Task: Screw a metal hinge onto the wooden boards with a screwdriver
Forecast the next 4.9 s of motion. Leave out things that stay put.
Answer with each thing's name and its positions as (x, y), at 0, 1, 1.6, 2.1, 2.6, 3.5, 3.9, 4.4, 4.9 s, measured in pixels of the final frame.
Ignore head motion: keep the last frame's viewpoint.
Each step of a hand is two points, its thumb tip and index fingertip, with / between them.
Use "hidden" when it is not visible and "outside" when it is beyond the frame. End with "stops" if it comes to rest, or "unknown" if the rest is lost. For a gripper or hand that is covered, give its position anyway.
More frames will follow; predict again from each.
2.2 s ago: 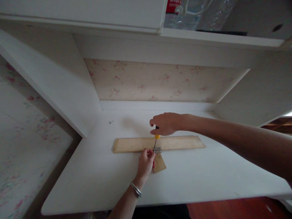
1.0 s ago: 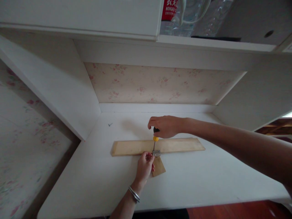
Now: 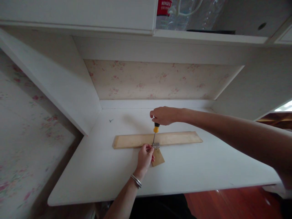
left hand: (154, 148)/(152, 148) (154, 147)/(151, 148) (155, 146)/(151, 146) (155, 146)/(150, 146) (154, 146)/(151, 147) (155, 132)/(155, 127) (159, 133)/(159, 130) stops
right hand: (154, 121)/(153, 119) (152, 123)/(152, 119) (156, 125)/(151, 121) (154, 125)/(153, 121) (156, 124)/(153, 122) (156, 126)/(152, 119) (159, 126)/(155, 121) (158, 128)/(154, 121) (157, 127)/(156, 121)

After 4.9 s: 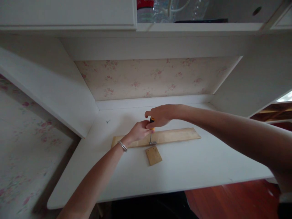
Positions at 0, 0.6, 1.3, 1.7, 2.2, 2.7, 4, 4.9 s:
right hand: (150, 126)/(150, 120) (149, 123)/(154, 119) (151, 126)/(153, 120) (155, 126)/(149, 121) (155, 127)/(150, 122) (155, 127)/(151, 123) (155, 125)/(151, 122) (151, 122)/(156, 118)

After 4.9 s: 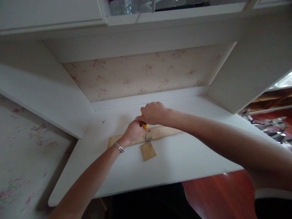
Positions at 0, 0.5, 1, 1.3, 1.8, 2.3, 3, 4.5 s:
yellow and black screwdriver: (146, 127) (145, 126) (147, 127) (146, 127) (145, 127) (144, 127) (145, 128) (175, 131)
left hand: (151, 130)/(145, 126) (150, 130)/(145, 125) (144, 147)/(146, 139) (145, 144)/(146, 140) (148, 143)/(146, 140) (148, 143)/(147, 141) (148, 143)/(147, 140) (148, 139)/(147, 141)
right hand: (138, 119)/(144, 114) (144, 122)/(144, 115) (151, 120)/(146, 123) (142, 120)/(140, 118) (141, 120)/(142, 117) (144, 124)/(137, 122) (142, 122)/(141, 118) (181, 133)/(184, 131)

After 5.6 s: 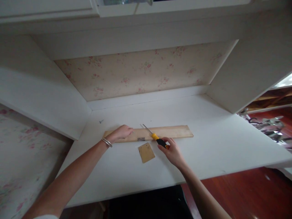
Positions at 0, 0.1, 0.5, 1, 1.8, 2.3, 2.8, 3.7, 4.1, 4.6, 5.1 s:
yellow and black screwdriver: (156, 138) (156, 137) (156, 139) (159, 139) (154, 129) (145, 128) (137, 124) (142, 123) stops
long wooden board with metal hinge: (148, 133) (147, 134) (147, 134) (147, 134) (141, 134) (142, 133) (141, 135) (141, 135) (144, 137) (145, 133) (145, 133)
left hand: (133, 130)/(129, 135) (129, 127)/(124, 132) (107, 123)/(105, 127) (105, 123)/(103, 126) (126, 139)/(127, 139) (138, 142)/(141, 139) (137, 133)/(139, 127) (144, 124)/(143, 110) (144, 122)/(147, 112) (146, 120)/(144, 112) (145, 122)/(142, 120)
right hand: (160, 145)/(161, 141) (160, 145)/(161, 141) (159, 148)/(159, 142) (165, 145)/(167, 141) (158, 125)/(161, 126) (147, 123)/(152, 123) (133, 122)/(139, 120) (144, 122)/(142, 117) (153, 138)/(149, 125) (151, 140)/(153, 127) (151, 140)/(153, 127)

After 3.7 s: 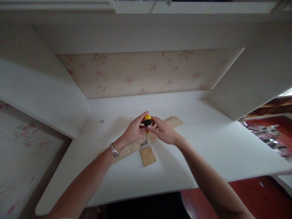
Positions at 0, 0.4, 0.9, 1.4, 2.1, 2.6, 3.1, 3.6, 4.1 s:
left hand: (150, 127)/(149, 113) (150, 126)/(153, 115) (152, 124)/(150, 115) (151, 126)/(147, 123) (153, 126)/(154, 121) (149, 129)/(154, 126) (151, 127)/(153, 125) (148, 124)/(150, 125) (152, 127)/(152, 122)
right hand: (150, 126)/(148, 120) (156, 141)/(151, 128) (154, 143)/(155, 130) stops

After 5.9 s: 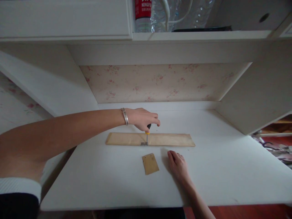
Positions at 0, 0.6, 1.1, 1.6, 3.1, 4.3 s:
left hand: (151, 131)/(157, 126) (150, 129)/(152, 126) (154, 127)/(152, 122) (155, 128)/(154, 124) (150, 133)/(156, 129) (150, 134)/(156, 129)

